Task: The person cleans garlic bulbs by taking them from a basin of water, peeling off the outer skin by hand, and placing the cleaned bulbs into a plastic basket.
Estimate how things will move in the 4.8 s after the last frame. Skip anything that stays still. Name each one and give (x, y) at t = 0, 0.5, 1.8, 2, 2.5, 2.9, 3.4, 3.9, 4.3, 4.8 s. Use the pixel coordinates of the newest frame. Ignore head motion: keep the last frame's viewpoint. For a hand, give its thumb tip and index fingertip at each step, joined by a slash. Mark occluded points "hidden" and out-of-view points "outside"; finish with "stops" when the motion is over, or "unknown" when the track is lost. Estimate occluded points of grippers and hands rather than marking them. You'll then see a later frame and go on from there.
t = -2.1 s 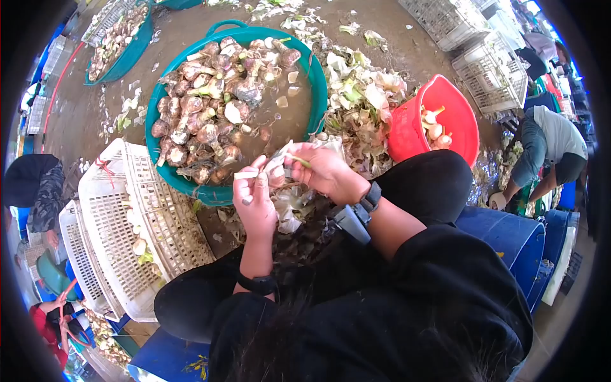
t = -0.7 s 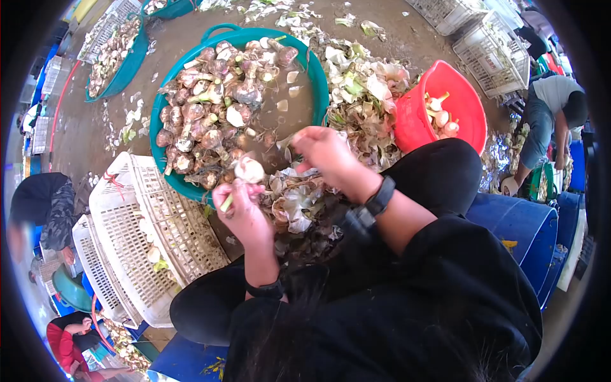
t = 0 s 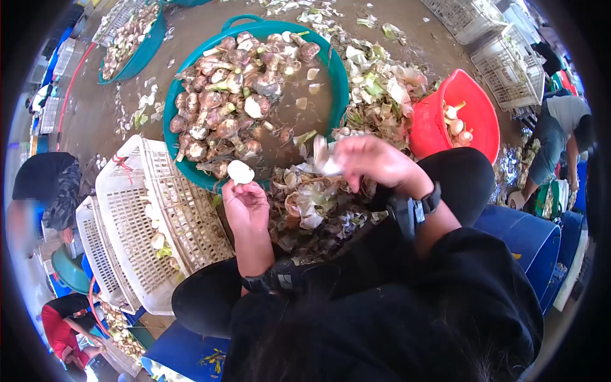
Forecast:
garlic bulb: (240, 172) (429, 110) hidden hidden hidden hidden hidden hidden hidden hidden
garlic bulb: hidden hidden (275, 180) (283, 180) (273, 173) (246, 183) (157, 239) hidden hidden hidden
garlic bulb: hidden hidden hidden hidden hidden hidden hidden (227, 168) (252, 175) (276, 182)
left hand: (230, 175)/(235, 180) (220, 184)/(221, 185) (268, 161)/(272, 162) (287, 176)/(283, 161) (253, 171)/(260, 167) (236, 180)/(245, 174) (163, 240)/(170, 227) (208, 167)/(222, 166) (239, 162)/(248, 159) (280, 188)/(269, 158)
right hand: (339, 158)/(335, 166) (366, 72)/(324, 73) (281, 171)/(283, 170) (289, 156)/(291, 162) (302, 166)/(293, 171) (390, 128)/(372, 129) (251, 157)/(257, 158) (236, 161)/(250, 169) (264, 176)/(269, 186) (279, 159)/(285, 170)

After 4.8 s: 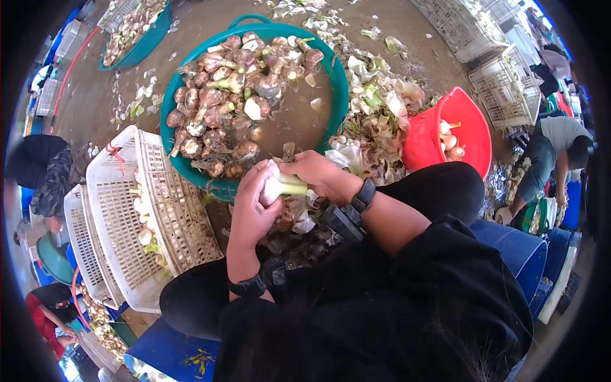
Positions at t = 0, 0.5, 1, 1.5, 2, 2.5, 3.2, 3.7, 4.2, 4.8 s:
garlic bulb: (273, 184) (228, 176) (246, 183) (253, 180) (291, 182) (281, 182) (255, 182) (252, 185) hidden hidden
left hand: (277, 191)/(269, 160) (217, 178)/(229, 177) (233, 174)/(243, 163) (238, 170)/(253, 170) (291, 197)/(295, 175) (250, 174)/(263, 172) (240, 182)/(251, 178) (236, 178)/(249, 172) (168, 206)/(179, 198) (248, 163)/(244, 159)
right hand: (278, 162)/(282, 173) (352, 156)/(344, 149) (263, 194)/(251, 153) (273, 191)/(278, 192) (298, 159)/(294, 175) (339, 206)/(333, 215) (373, 102)/(354, 96) (294, 138)/(290, 155) (250, 162)/(238, 144) (269, 191)/(272, 179)

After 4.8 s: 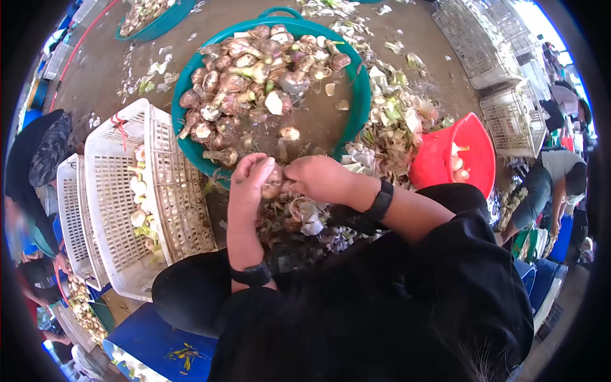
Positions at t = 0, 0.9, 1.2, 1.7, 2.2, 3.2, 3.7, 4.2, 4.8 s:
garlic bulb: (270, 180) (283, 182) (305, 186) (260, 166) (295, 169) hidden hidden hidden hidden
garlic bulb: hidden hidden hidden hidden hidden hidden (278, 168) (281, 176) (278, 187)
left hand: (272, 157)/(266, 152) (286, 186)/(283, 164) (299, 197)/(306, 165) (253, 170)/(248, 165) (295, 179)/(282, 177) (187, 185)/(197, 180) (276, 147)/(277, 150) (281, 162)/(281, 149) (257, 165)/(265, 159)
right hand: (289, 188)/(292, 177) (297, 181)/(302, 184) (317, 165)/(312, 175) (398, 136)/(389, 135) (335, 166)/(337, 169) (300, 134)/(308, 124) (295, 178)/(299, 179) (298, 166)/(299, 171) (336, 193)/(331, 188)

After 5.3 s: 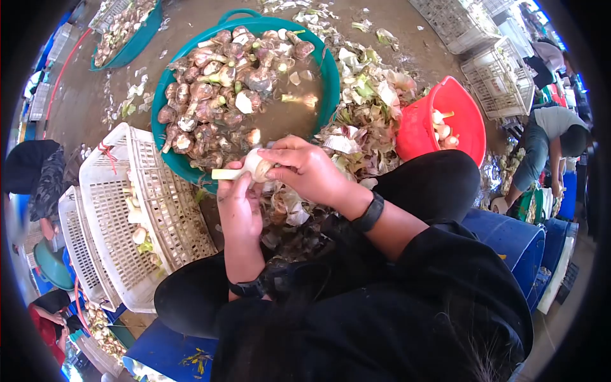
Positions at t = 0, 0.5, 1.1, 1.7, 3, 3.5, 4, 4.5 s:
garlic bulb with long stem: (309, 100) (309, 100) (286, 139) (263, 179) (220, 170) hidden hidden hidden
brownish garlic bulb: (252, 137) (252, 137) (252, 137) (252, 137) (252, 137) (249, 149) (247, 162) (257, 167)
left hand: (237, 166)/(240, 162) (231, 163)/(237, 164) (187, 174)/(193, 171) (256, 160)/(258, 154) (197, 173)/(213, 162) (192, 170)/(194, 169) (253, 148)/(243, 146) (244, 155)/(245, 145)
right hand: (278, 169)/(266, 151) (306, 179)/(301, 175) (295, 112)/(297, 110) (285, 186)/(292, 180) (360, 134)/(357, 124) (266, 145)/(258, 140) (270, 172)/(276, 169) (269, 161)/(270, 160)

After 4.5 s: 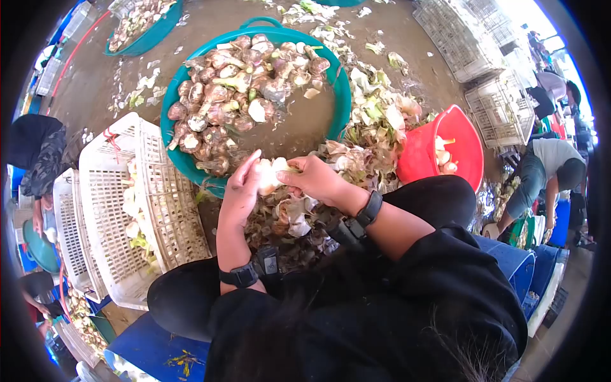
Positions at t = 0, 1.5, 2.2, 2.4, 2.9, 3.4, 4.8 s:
brownish garlic bulb: (267, 176) (141, 224) hidden hidden hidden hidden hidden
large garlic bulb: hidden hidden hidden hidden (231, 166) (249, 172) (284, 180)
left hand: (259, 162)/(259, 152) (148, 226)/(159, 209) (202, 174)/(203, 173) (207, 168)/(207, 167) (212, 159)/(221, 160) (232, 161)/(240, 152) (278, 164)/(274, 153)
right hand: (281, 171)/(280, 170) (285, 155)/(277, 149) (336, 148)/(326, 139) (256, 144)/(252, 134) (248, 163)/(258, 162) (287, 168)/(297, 166) (298, 176)/(301, 180)

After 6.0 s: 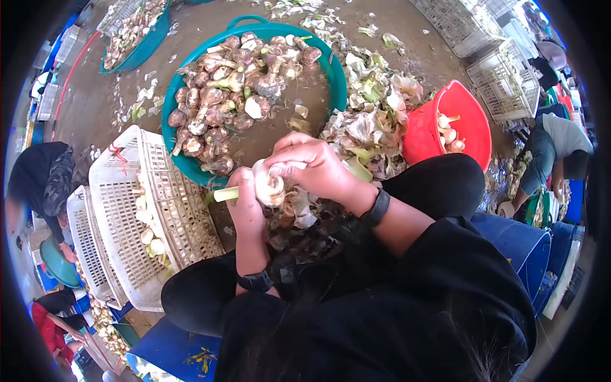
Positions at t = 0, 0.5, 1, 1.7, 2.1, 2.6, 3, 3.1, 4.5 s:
large garlic bulb: (268, 183) (252, 174) hidden hidden hidden hidden hidden hidden hidden
grey-skinned garlic bulb: (269, 86) (269, 86) (273, 64) (271, 175) (275, 183) (280, 184) (292, 162) (289, 168) (267, 160)
left hand: (231, 167)/(256, 160) (227, 167)/(251, 161) (185, 186)/(202, 180) (263, 156)/(269, 157) (270, 164)/(270, 160) (286, 171)/(284, 159) (293, 176)/(293, 165) (289, 173)/(288, 163) (286, 174)/(282, 180)
right hand: (276, 178)/(267, 160) (330, 161)/(330, 132) (271, 78)/(269, 75) (284, 183)/(294, 180) (289, 179)/(295, 177) (297, 175)/(301, 176) (295, 151)/(291, 155) (312, 136)/(304, 139) (301, 159)/(307, 159)

